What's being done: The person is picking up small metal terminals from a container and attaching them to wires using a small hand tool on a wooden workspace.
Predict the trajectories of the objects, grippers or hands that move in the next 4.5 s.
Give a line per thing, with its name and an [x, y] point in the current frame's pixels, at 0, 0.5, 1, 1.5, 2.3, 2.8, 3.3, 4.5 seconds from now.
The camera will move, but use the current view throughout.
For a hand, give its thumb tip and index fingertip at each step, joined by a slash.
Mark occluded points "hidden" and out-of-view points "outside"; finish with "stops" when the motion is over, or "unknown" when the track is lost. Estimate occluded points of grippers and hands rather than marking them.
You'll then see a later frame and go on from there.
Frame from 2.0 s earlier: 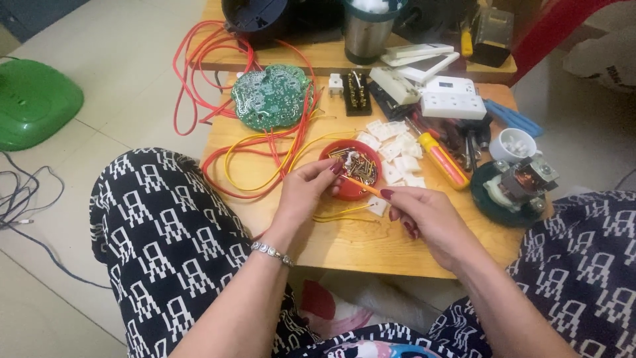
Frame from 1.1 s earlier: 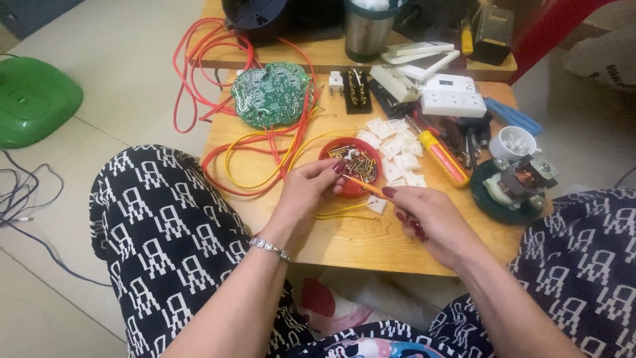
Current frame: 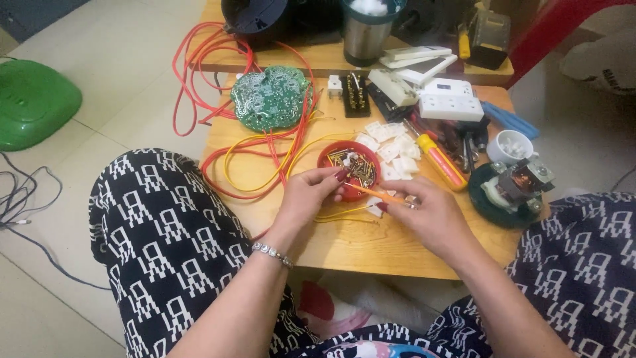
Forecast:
small orange screwdriver: [382, 196] [383, 199] [381, 201] [376, 200] [408, 189] [415, 189] [423, 181] [428, 183]
yellow wire: [290, 171] [290, 171] [290, 171] [290, 171] [290, 171] [290, 171] [291, 187] [297, 190]
small metal terminal: [342, 182] [344, 183] [344, 185] [345, 184] [375, 197] [379, 194] [389, 190] [391, 188]
left hand: [341, 178]/[340, 170] [341, 180]/[341, 171] [340, 181]/[342, 173] [341, 182]/[347, 171] [363, 209]/[371, 190] [367, 197]/[366, 189] [366, 216]/[365, 208] [365, 209]/[362, 205]
right hand: [386, 211]/[382, 187] [384, 213]/[381, 197] [384, 211]/[375, 192] [381, 209]/[373, 197] [381, 193]/[375, 188] [386, 192]/[386, 193] [396, 186]/[396, 192] [398, 179]/[396, 190]

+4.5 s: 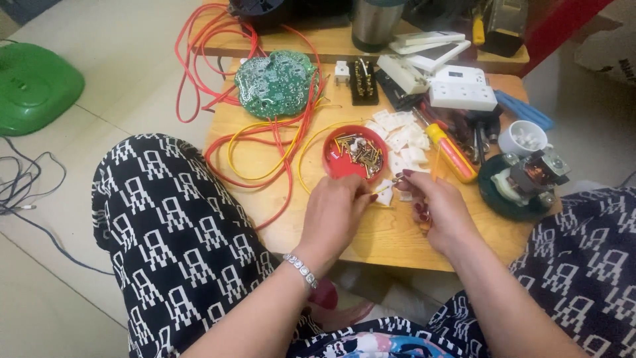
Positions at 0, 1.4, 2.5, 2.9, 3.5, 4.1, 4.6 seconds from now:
small orange screwdriver: [435, 175] [434, 176] [425, 177] [422, 179] stops
small metal terminal: [396, 180] [395, 182] [388, 183] stops
right hand: [405, 170]/[402, 181] [402, 173]/[402, 182] [396, 182]/[395, 184] [393, 181]/[392, 184] [394, 178]/[393, 183] [394, 180]/[392, 185] [393, 185]/[391, 189]

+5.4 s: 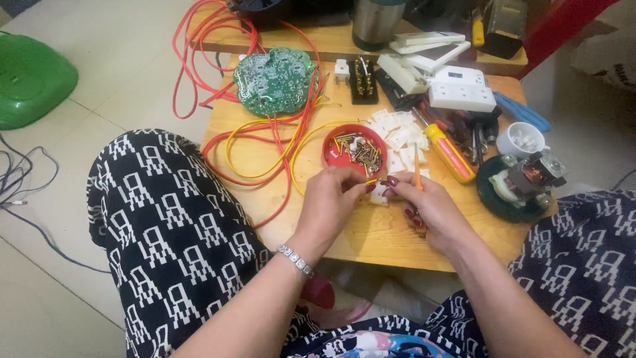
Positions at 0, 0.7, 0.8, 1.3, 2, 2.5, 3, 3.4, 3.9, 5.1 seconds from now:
small orange screwdriver: [417, 179] [413, 183] [412, 183] [410, 183] [409, 184] [408, 183] [387, 181] [375, 179] [372, 182] [370, 186]
yellow wire: [295, 182] [293, 183] [293, 184] [296, 186] [295, 187] [296, 188] [296, 156] [296, 157] [293, 158] [288, 169]
small metal terminal: [383, 181] [379, 189] [379, 189] [376, 191] [375, 194] [373, 194] [335, 154] [333, 155] [339, 159] [343, 165]
left hand: [368, 191]/[365, 186] [362, 193]/[370, 186] [362, 193]/[371, 185] [365, 197]/[366, 192] [363, 198]/[362, 198] [365, 196]/[363, 198] [338, 163]/[342, 164] [332, 154]/[335, 162] [337, 162]/[337, 167] [341, 167]/[342, 170]
right hand: [391, 181]/[389, 186] [387, 189]/[386, 191] [385, 189]/[384, 192] [383, 194]/[383, 193] [381, 195]/[380, 192] [377, 193]/[374, 189] [380, 193]/[380, 177] [374, 194]/[373, 170] [369, 197]/[368, 176] [375, 202]/[369, 190]

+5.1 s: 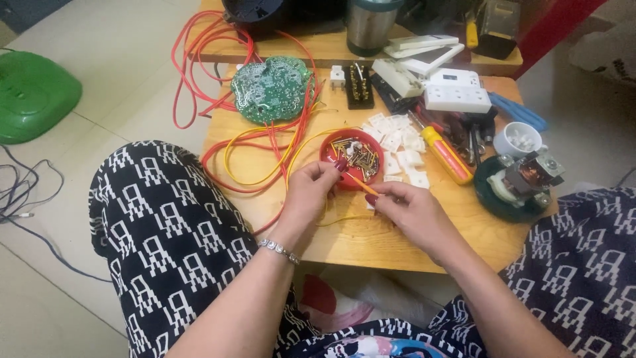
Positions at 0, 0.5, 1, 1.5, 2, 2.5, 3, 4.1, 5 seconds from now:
small orange screwdriver: [369, 190] [370, 190] [371, 190] [372, 192] [375, 195] [374, 198] [372, 195] [377, 202] [402, 180]
right hand: [374, 206]/[368, 194] [379, 193]/[368, 196] [382, 199]/[373, 197] [381, 199]/[370, 195] [371, 210]/[371, 198] [380, 198]/[368, 207] [375, 201]/[367, 200] [377, 191]/[360, 201] [384, 189]/[383, 190]

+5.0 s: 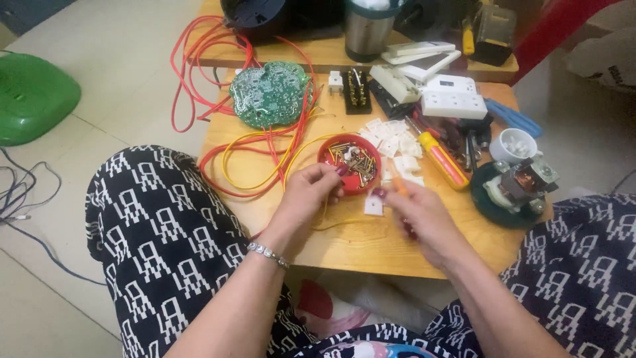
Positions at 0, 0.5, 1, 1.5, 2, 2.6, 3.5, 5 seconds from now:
yellow wire: [286, 178] [289, 195] [289, 193] [290, 190] [323, 211] [323, 211] [289, 184] [296, 163]
small metal terminal: [344, 175] [378, 201] [379, 199] [384, 189] [383, 185] hidden hidden hidden
left hand: [341, 177]/[343, 178] [365, 215]/[370, 204] [363, 217]/[369, 206] [358, 206]/[363, 199] [322, 175]/[323, 168] [323, 177]/[324, 169] [349, 195]/[351, 191] [350, 193]/[346, 195]
right hand: [381, 195]/[381, 195] [381, 193]/[383, 199] [385, 186]/[386, 197] [393, 176]/[390, 190] [394, 178]/[384, 186] [383, 189]/[382, 190] [390, 185]/[387, 191] [392, 190]/[386, 191]

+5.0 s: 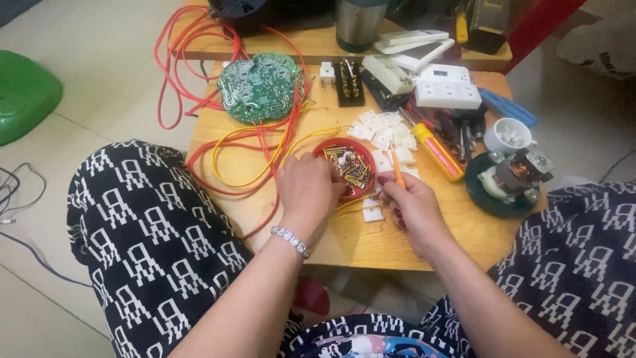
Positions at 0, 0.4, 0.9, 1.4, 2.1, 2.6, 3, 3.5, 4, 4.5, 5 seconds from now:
small orange screwdriver: [399, 175] [399, 174] [391, 191] [358, 186] [360, 190] [372, 204] [372, 204] [361, 194] [360, 190] [360, 189] [368, 190]
small metal terminal: hidden hidden [327, 158] [335, 164] [338, 169] [342, 175] [341, 175] stops
left hand: [342, 186]/[338, 187] [334, 175]/[333, 178] [323, 171]/[330, 156] [332, 160]/[330, 152] [334, 164]/[333, 155] [342, 170]/[341, 160] [341, 170]/[340, 162] [336, 172]/[337, 163] [334, 167]/[333, 160] stops
right hand: [384, 182]/[378, 182] [383, 181]/[380, 181] [391, 166]/[366, 186] [363, 187]/[353, 184] [362, 186]/[351, 188] [369, 192]/[352, 200] [366, 192]/[352, 201] [367, 198]/[358, 208] [369, 199]/[358, 185] [368, 196]/[356, 187] [366, 205]/[362, 183]

